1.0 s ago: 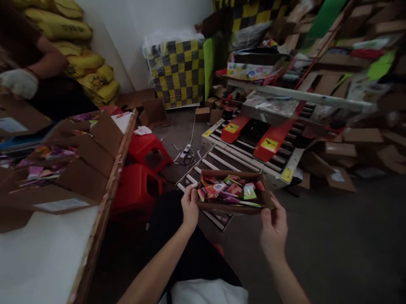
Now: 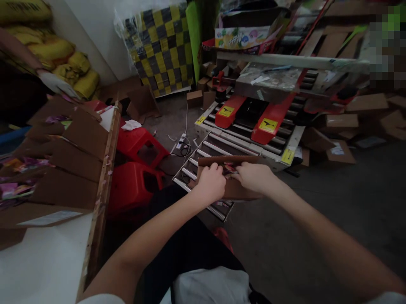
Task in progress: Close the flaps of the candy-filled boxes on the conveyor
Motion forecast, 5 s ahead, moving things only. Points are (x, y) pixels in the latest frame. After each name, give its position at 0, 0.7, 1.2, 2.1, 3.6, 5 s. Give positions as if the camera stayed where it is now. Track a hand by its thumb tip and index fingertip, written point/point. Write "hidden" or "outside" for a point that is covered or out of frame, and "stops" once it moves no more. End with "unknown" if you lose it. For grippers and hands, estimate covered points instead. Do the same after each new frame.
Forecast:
cardboard box of candy: (228, 177) (224, 183) (229, 184) (222, 165) hidden hidden
cardboard box of candy: (43, 199) (43, 199) (43, 199) (43, 199) (117, 197) (229, 175)
left hand: (222, 183)/(220, 180) (216, 184)/(219, 179) (222, 204)/(222, 168) (216, 199)/(206, 170) (100, 224)/(106, 209) (213, 178)/(206, 172)
right hand: (231, 174)/(236, 173) (226, 179)/(224, 174) (232, 184)/(228, 178) (214, 189)/(217, 152) (134, 190)/(140, 177) (232, 175)/(243, 167)

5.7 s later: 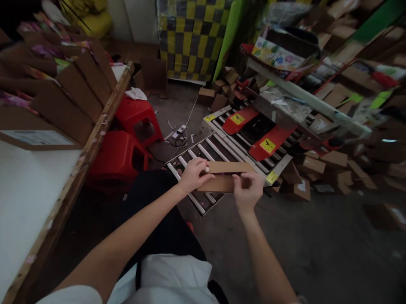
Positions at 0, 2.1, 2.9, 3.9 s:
cardboard box of candy: (39, 127) (174, 168) (224, 178) (225, 177)
left hand: (216, 177)/(208, 174) (129, 179)/(132, 166) (212, 178)/(210, 174) (209, 180)/(208, 185)
right hand: (237, 177)/(238, 176) (196, 175)/(196, 161) (239, 183)/(241, 185) (203, 193)/(215, 173)

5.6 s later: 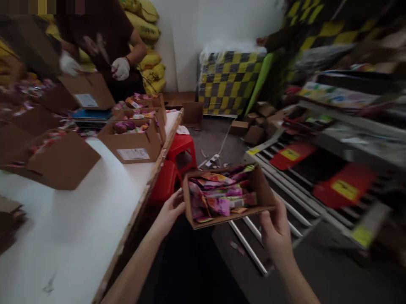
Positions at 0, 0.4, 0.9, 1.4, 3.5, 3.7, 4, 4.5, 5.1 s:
cardboard box of candy: (228, 196) (316, 241) (302, 232) (299, 230) hidden hidden hidden hidden hidden
cardboard box of candy: (131, 141) (131, 141) (131, 141) (131, 141) (166, 186) (254, 214) (307, 250) (298, 242) (291, 234)
left hand: (199, 205)/(198, 192) (265, 235)/(273, 221) (283, 231)/(263, 196) (278, 224)/(276, 223) unknown
right hand: (261, 210)/(265, 193) (363, 283)/(374, 263) (324, 241)/(331, 249) (322, 234)/(317, 221) (205, 198)/(209, 174) (284, 241)/(291, 221) (354, 293)/(366, 271) (315, 251)/(313, 242) (296, 231)/(292, 232)

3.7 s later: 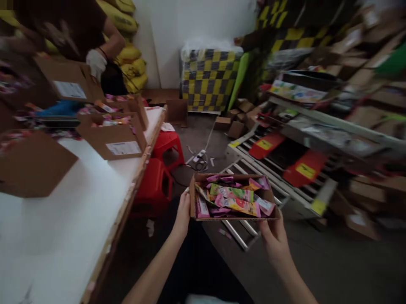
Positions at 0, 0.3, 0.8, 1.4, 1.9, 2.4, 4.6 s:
cardboard box of candy: (233, 198) (273, 221) (262, 216) (258, 213) (258, 210) (264, 223) hidden
cardboard box of candy: (114, 138) (114, 138) (114, 138) (114, 138) (114, 138) (114, 138) (234, 200)
left hand: (197, 195)/(201, 189) (232, 209)/(233, 200) (250, 219)/(244, 203) (247, 210)/(239, 190) (248, 210)/(242, 188) (248, 215)/(241, 220) (194, 204)/(189, 188)
right hand: (258, 216)/(263, 200) (308, 248)/(317, 230) (281, 221)/(281, 214) (268, 208)/(266, 210) (261, 207)/(255, 202) (262, 226)/(270, 206) (272, 209)/(265, 195)

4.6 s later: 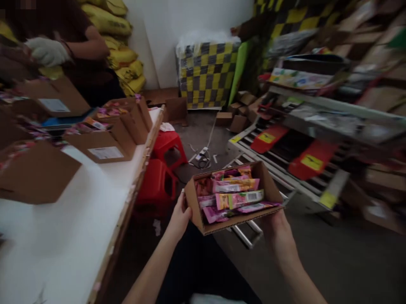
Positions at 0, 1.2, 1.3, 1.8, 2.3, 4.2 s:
cardboard box of candy: (233, 198) (278, 214) (273, 215) (270, 207) (276, 203) hidden
left hand: (192, 204)/(188, 188) (247, 227)/(250, 213) (256, 238)/(260, 222) (256, 212)/(251, 202) (263, 211)/(257, 177) (102, 155)/(93, 143)
right hand: (272, 207)/(266, 192) (322, 227)/(318, 216) (305, 233)/(297, 225) (282, 212)/(292, 204) (266, 209)/(267, 210) (231, 197)/(230, 186)

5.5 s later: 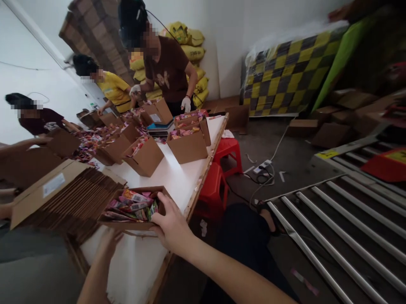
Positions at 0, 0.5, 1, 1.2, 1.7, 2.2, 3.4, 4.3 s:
cardboard box of candy: (134, 209) (133, 208) (337, 235) (348, 243) (348, 248) (354, 243) (343, 236) (333, 233)
right hand: (153, 230)/(151, 223) (184, 236)/(202, 188) outside outside outside outside unknown

